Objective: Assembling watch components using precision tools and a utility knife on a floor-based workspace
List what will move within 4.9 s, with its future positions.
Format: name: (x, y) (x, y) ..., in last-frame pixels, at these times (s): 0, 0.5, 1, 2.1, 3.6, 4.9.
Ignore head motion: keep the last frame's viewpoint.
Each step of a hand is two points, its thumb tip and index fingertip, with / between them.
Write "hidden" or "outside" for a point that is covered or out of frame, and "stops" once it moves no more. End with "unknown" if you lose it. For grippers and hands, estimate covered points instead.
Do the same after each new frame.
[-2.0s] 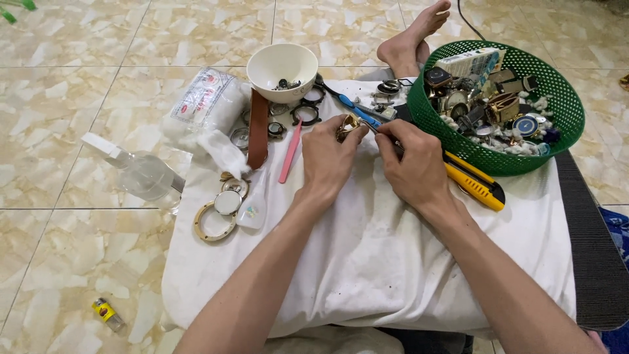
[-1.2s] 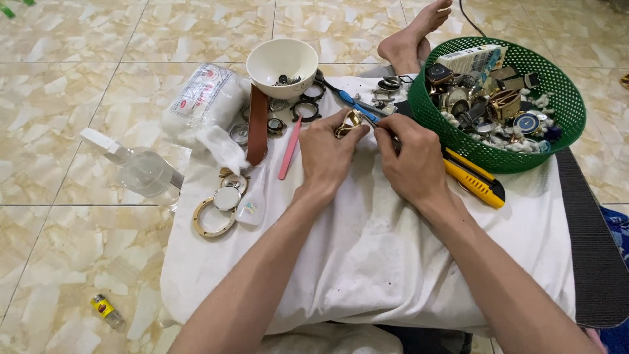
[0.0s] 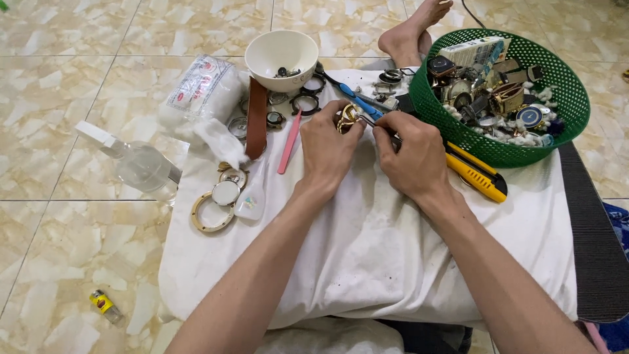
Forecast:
gold metal-band wristwatch: (348, 116) (351, 113) (357, 101) (363, 107) (360, 105) (376, 106)
left hand: (361, 123)/(352, 106) (359, 122)/(357, 93) (360, 111)/(357, 96) (350, 104)/(362, 98) (343, 108)/(363, 102) (382, 126)/(369, 115)
right hand: (379, 126)/(375, 126) (386, 121)/(381, 119) (387, 118)/(383, 116) (389, 115)/(385, 113) (382, 119)/(380, 117) (387, 119)/(381, 119)

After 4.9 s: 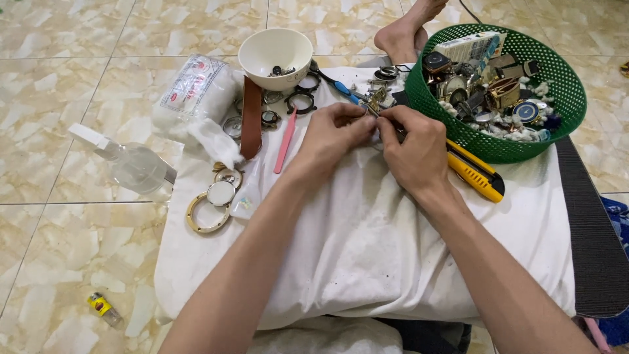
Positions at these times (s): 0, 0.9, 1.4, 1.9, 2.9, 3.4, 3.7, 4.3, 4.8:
gold metal-band wristwatch: (374, 103) (369, 98) (369, 98) (370, 99) (371, 99) (369, 98) (370, 101) (359, 105) (360, 107)
left hand: (379, 123)/(366, 112) (345, 108)/(344, 102) (342, 106)/(340, 102) (347, 108)/(344, 101) (350, 109)/(348, 102) (348, 107)/(345, 99) (352, 107)/(351, 97) (362, 114)/(352, 96) (343, 122)/(347, 118)

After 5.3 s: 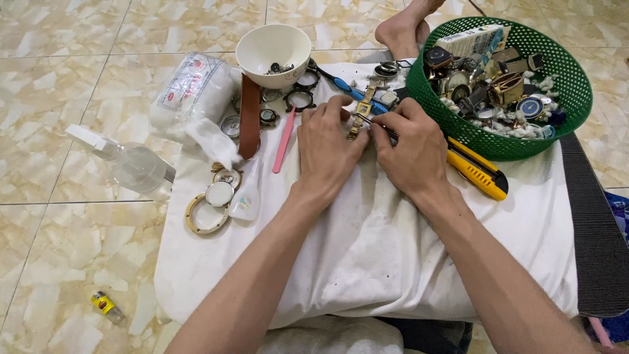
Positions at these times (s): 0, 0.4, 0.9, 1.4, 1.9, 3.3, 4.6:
gold metal-band wristwatch: (363, 109) (361, 104) (363, 99) (366, 94) (371, 89) stops
left hand: (362, 132)/(350, 103) (351, 123)/(338, 98) (347, 126)/(339, 98) (347, 125)/(336, 100) (345, 127)/(338, 106) (342, 125)/(338, 123) (342, 127)/(337, 131)
right hand: (379, 122)/(376, 121) (375, 124)/(371, 124) (376, 120)/(371, 121) (373, 119)/(370, 121) (371, 121)/(367, 122) (371, 121)/(367, 121) (364, 125)/(360, 126)

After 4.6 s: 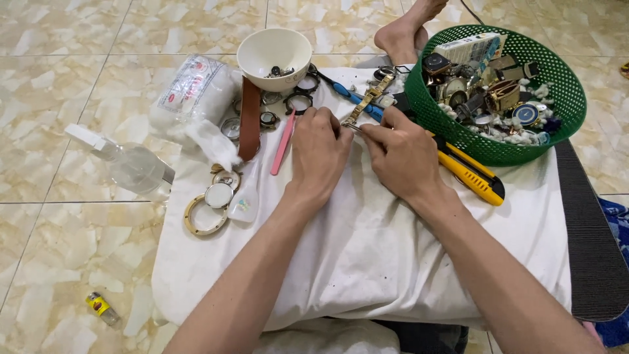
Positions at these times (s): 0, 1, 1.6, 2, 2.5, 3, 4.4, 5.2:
gold metal-band wristwatch: (372, 93) (373, 94) (372, 93) (371, 95) (366, 96) (365, 95) (363, 97) (351, 105)
metal tweezers: (358, 129) (360, 124) (363, 122) (363, 123) (364, 123) (381, 122) hidden hidden
yellow and black utility knife: (472, 175) (472, 175) (472, 175) (472, 175) (472, 175) (472, 175) (383, 122) (384, 129)
left hand: (342, 131)/(337, 136) (341, 133)/(336, 136) (345, 130)/(339, 125) (348, 126)/(342, 123) (346, 129)/(340, 102) (344, 125)/(337, 108) (341, 122)/(339, 118) (346, 123)/(336, 110)
right hand: (364, 130)/(360, 131) (369, 129)/(365, 128) (370, 126)/(368, 125) (370, 128)/(366, 126) (372, 125)/(371, 124) (392, 122)/(394, 123) (381, 133)/(375, 121) (376, 130)/(377, 111)

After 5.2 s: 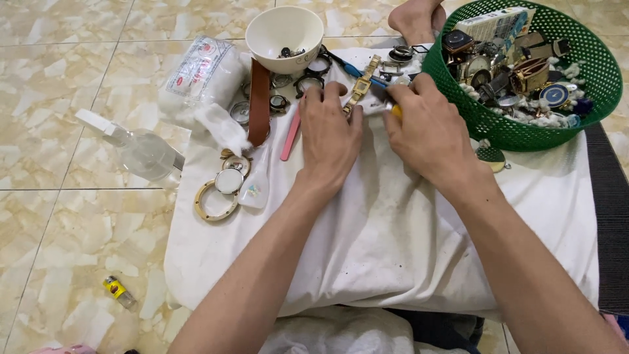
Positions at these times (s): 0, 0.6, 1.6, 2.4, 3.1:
yellow and black utility knife: (398, 111) (463, 137) (469, 135) (469, 137) (470, 142)
left hand: (356, 106)/(346, 93) (353, 107)/(347, 108) (353, 109)/(347, 107) (356, 108)/(350, 109) (355, 113)/(352, 114)
right hand: (388, 114)/(390, 93) (380, 96)/(382, 99) (382, 95)/(386, 100) (380, 97)/(376, 99) (382, 100)/(375, 95)

